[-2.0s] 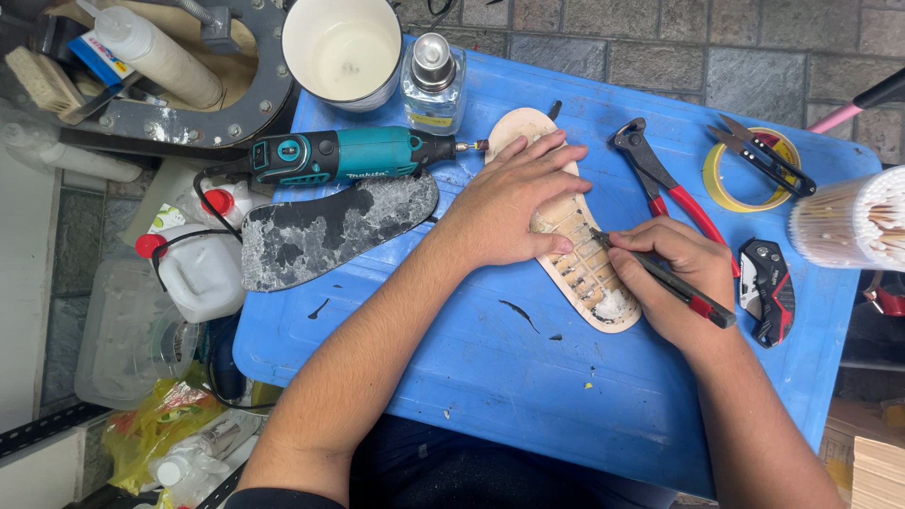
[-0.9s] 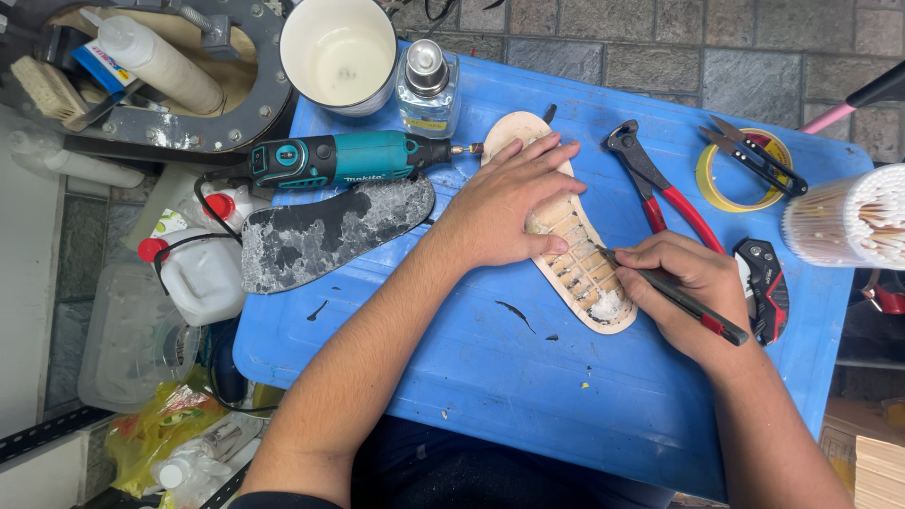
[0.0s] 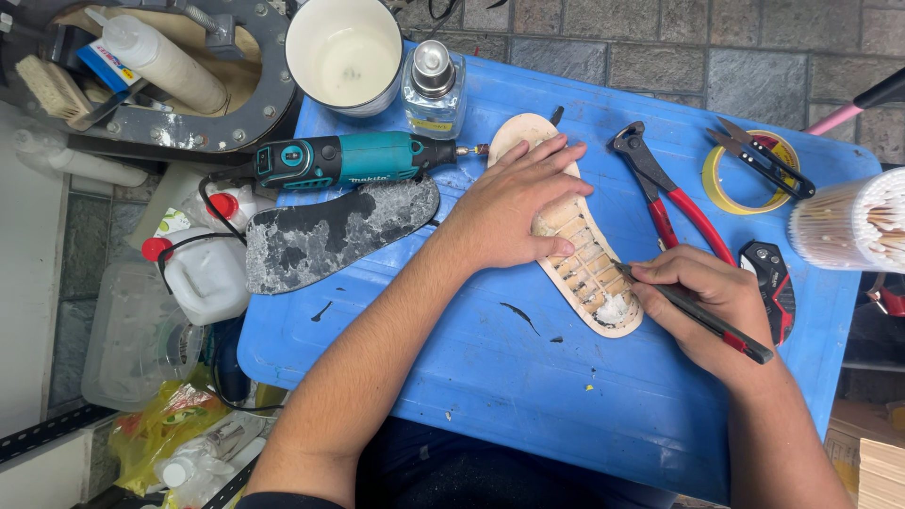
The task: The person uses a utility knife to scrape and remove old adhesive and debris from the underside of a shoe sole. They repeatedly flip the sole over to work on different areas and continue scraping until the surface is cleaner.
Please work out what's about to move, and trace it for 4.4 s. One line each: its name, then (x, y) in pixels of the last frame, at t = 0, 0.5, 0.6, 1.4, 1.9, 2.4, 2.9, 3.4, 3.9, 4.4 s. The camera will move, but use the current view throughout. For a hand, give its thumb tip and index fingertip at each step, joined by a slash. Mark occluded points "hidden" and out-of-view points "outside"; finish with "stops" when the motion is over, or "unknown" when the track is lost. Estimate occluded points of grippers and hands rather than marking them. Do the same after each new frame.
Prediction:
beige shoe sole: (566, 226) (563, 228) (564, 228) (584, 211) (578, 222) (551, 278) (540, 290) (559, 299) (595, 288) (595, 287)
gray and red utility knife: (697, 314) (703, 322) (709, 321) (688, 304) (722, 301) (684, 224) (667, 232) (701, 278) (679, 293) (670, 292)
left hand: (570, 260)/(590, 191) (564, 261)/(586, 195) (568, 261)/(598, 194) (590, 271)/(606, 225) (572, 251)/(571, 238) (574, 253)/(581, 149) (555, 269)/(595, 184) (554, 278)/(563, 223) (572, 252)/(573, 202) (573, 258)/(569, 207)
right hand: (638, 290)/(640, 279) (643, 297)/(647, 289) (649, 297)/(648, 286) (625, 284)/(644, 262) (664, 254)/(688, 256) (612, 218)/(625, 212) (614, 209)/(634, 190) (660, 258)/(670, 223) (629, 271)/(628, 238) (620, 269)/(616, 240)

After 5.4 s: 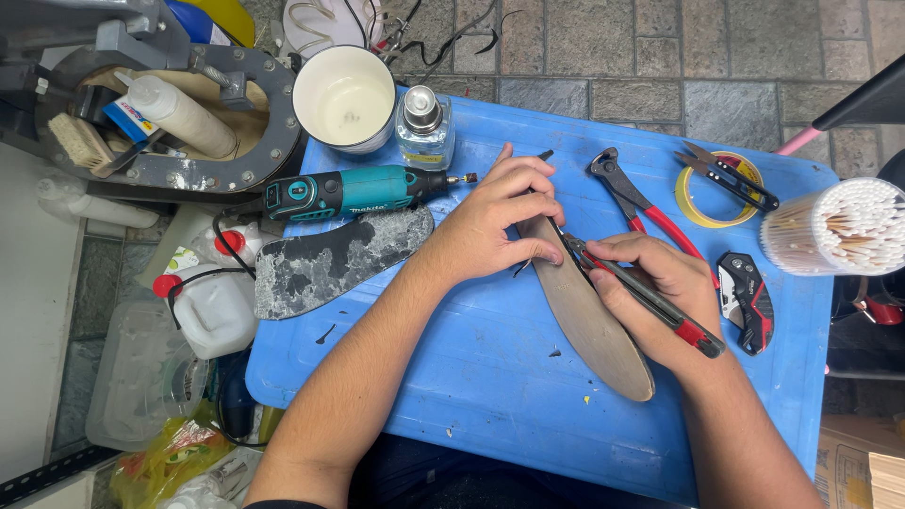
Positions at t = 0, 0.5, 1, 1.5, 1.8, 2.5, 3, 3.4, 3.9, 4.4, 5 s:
beige shoe sole: (577, 296) (578, 294) (575, 295) (571, 295) (586, 289) (559, 238) (561, 263) (561, 257) (563, 262) (551, 250) (547, 243)
gray and red utility knife: (645, 296) (660, 308) (664, 321) (685, 341) (712, 330) (726, 281) (660, 288) (658, 289) (657, 279) (662, 259) (663, 264)
red-handled end-cutting pliers: (638, 211) (638, 211) (638, 211) (638, 211) (638, 211) (638, 211) (638, 211) (638, 211) (638, 211) (634, 217) (589, 255)
left hand: (559, 265)/(554, 226) (556, 264)/(546, 226) (555, 265)/(545, 230) (553, 266)/(542, 229) (551, 258)/(539, 222) (512, 281)/(500, 272) (601, 296)/(568, 273) (587, 272)/(576, 269) (576, 265)/(557, 250) (576, 259)/(549, 186) (546, 263)/(584, 246)
right hand: (597, 275)/(591, 250) (610, 292)/(600, 271) (612, 303)/(600, 280) (618, 326)/(611, 314) (659, 299)/(650, 282) (670, 251)/(694, 242) (611, 261)/(628, 250) (619, 274)/(628, 255) (624, 258)/(642, 247) (627, 247)/(659, 236) (629, 247)/(650, 235)

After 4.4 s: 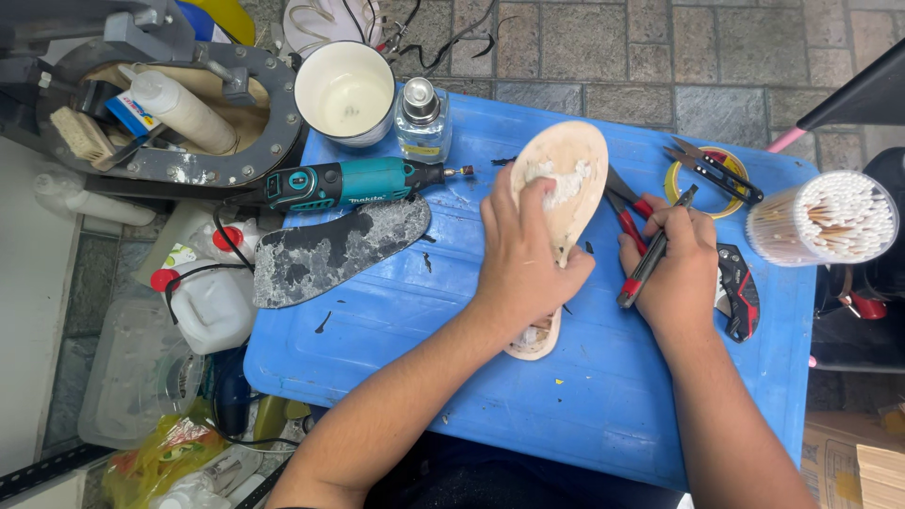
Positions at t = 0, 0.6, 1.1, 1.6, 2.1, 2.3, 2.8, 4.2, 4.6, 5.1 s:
beige shoe sole: (549, 240) (544, 236) (548, 238) (584, 235) (582, 236) (579, 232) (570, 221) (576, 211) (577, 223) (581, 211)
gray and red utility knife: (656, 250) (657, 255) (667, 261) (677, 278) (690, 289) (682, 293) (682, 300) (643, 286) (656, 281) (674, 276)
red-handled end-cutting pliers: (629, 206) (587, 242) (591, 242) (624, 246) (625, 246) (612, 235) stops
left hand: (573, 250)/(547, 178) (544, 255)/(581, 237) (585, 286)/(562, 220) (605, 269)/(594, 236) (607, 245)/(600, 235) (604, 249)/(597, 242) (581, 217)/(571, 220) (579, 219)/(574, 221) (568, 209)/(565, 208) (581, 254)/(583, 166)
right hand: (622, 240)/(654, 227) (624, 239)/(645, 226) (637, 240)/(661, 234) (628, 266)/(676, 255) (650, 267)/(685, 263) (643, 270)/(673, 264) (642, 273)/(656, 260) (611, 253)/(617, 240) (628, 250)/(630, 236) (642, 250)/(645, 232)

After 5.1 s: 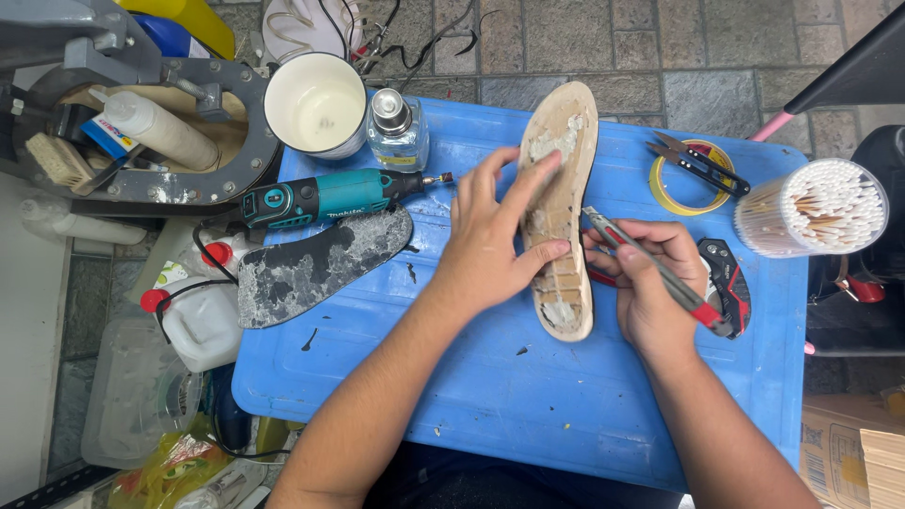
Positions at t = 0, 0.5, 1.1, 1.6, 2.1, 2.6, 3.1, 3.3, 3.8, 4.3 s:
beige shoe sole: (560, 212) (550, 240) (555, 244) (561, 233) stops
gray and red utility knife: (659, 273) (667, 270) (661, 250) (682, 281) (666, 287) (661, 280) (659, 280) (659, 286) stops
red-handled end-cutting pliers: (581, 250) (574, 247) (583, 199) (592, 194) stops
left hand: (563, 255)/(558, 167) (566, 283)/(556, 222) (559, 277)/(554, 221) (585, 252)/(578, 226) (582, 236)/(582, 216) (580, 239)/(580, 218) (583, 242)/(582, 222) (571, 235)/(581, 215) (573, 221)/(583, 210) (575, 222)/(582, 212)
right hand: (626, 247)/(628, 228) (648, 246)/(631, 231) (616, 235)/(629, 220) (641, 265)/(652, 233) (629, 259)/(635, 241) (615, 258)/(619, 241) (609, 259)/(612, 240) (611, 260)/(612, 247) (611, 261)/(615, 247) (617, 263)/(621, 256)

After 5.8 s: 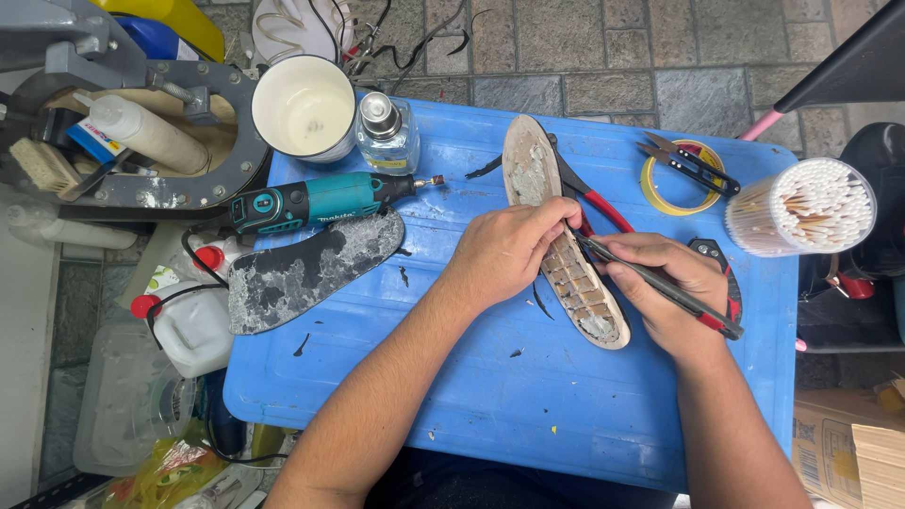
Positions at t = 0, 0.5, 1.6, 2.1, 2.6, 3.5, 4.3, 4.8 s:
gray and red utility knife: (660, 287) (664, 290) (662, 289) (667, 297) (678, 296) (720, 265) (694, 266) (681, 280)
left hand: (564, 228)/(572, 215) (566, 225)/(572, 215) (564, 225)/(574, 211) (575, 226)/(586, 217) (582, 235)/(582, 222) (581, 242)/(580, 226) (576, 243)/(578, 225) (575, 237)/(578, 222)
right hand: (611, 266)/(615, 253) (618, 267)/(619, 259) (610, 267)/(618, 255) (611, 288)/(611, 268) (622, 277)/(628, 263) (653, 263)/(663, 248) (633, 251)/(648, 243) (625, 254)/(639, 253)

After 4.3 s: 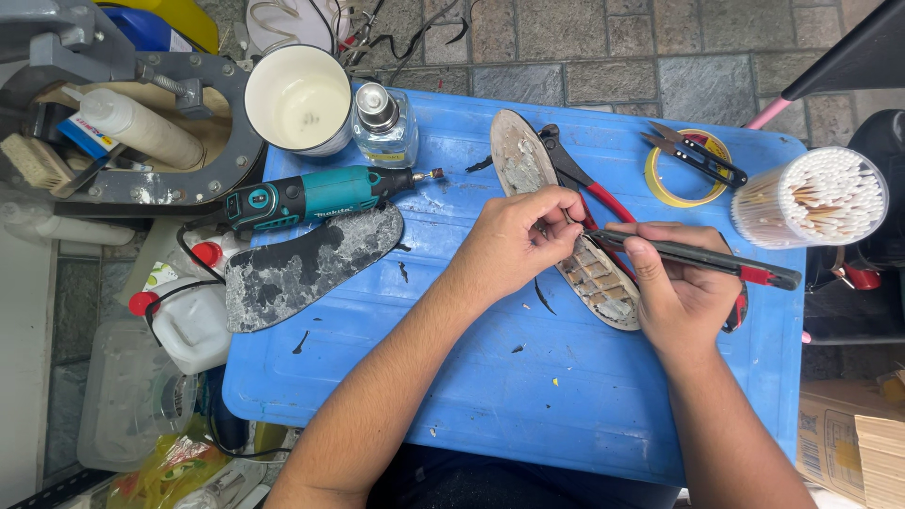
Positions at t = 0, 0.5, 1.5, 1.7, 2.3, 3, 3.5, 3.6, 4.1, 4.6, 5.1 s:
gray and red utility knife: (696, 259) (683, 272) (709, 279) (698, 296) (706, 286) (694, 283) (702, 288) (699, 293) (696, 293) (717, 301) (694, 298)
left hand: (576, 235)/(577, 217) (575, 230)/(577, 214) (583, 233)/(579, 217) (598, 243)/(574, 221) (590, 239)/(581, 217) (586, 236)/(586, 213) (582, 236)/(589, 210) (583, 234)/(592, 217) (585, 236)/(595, 233) stops
right hand: (634, 243)/(649, 235) (626, 247)/(640, 246) (652, 256)/(665, 260) (638, 266)/(655, 263) (644, 265)/(658, 257) (635, 257)/(649, 259) (642, 262)/(656, 262) (639, 262)/(653, 259) (637, 263)/(650, 272) (651, 277)/(665, 279) (633, 264)/(654, 266)

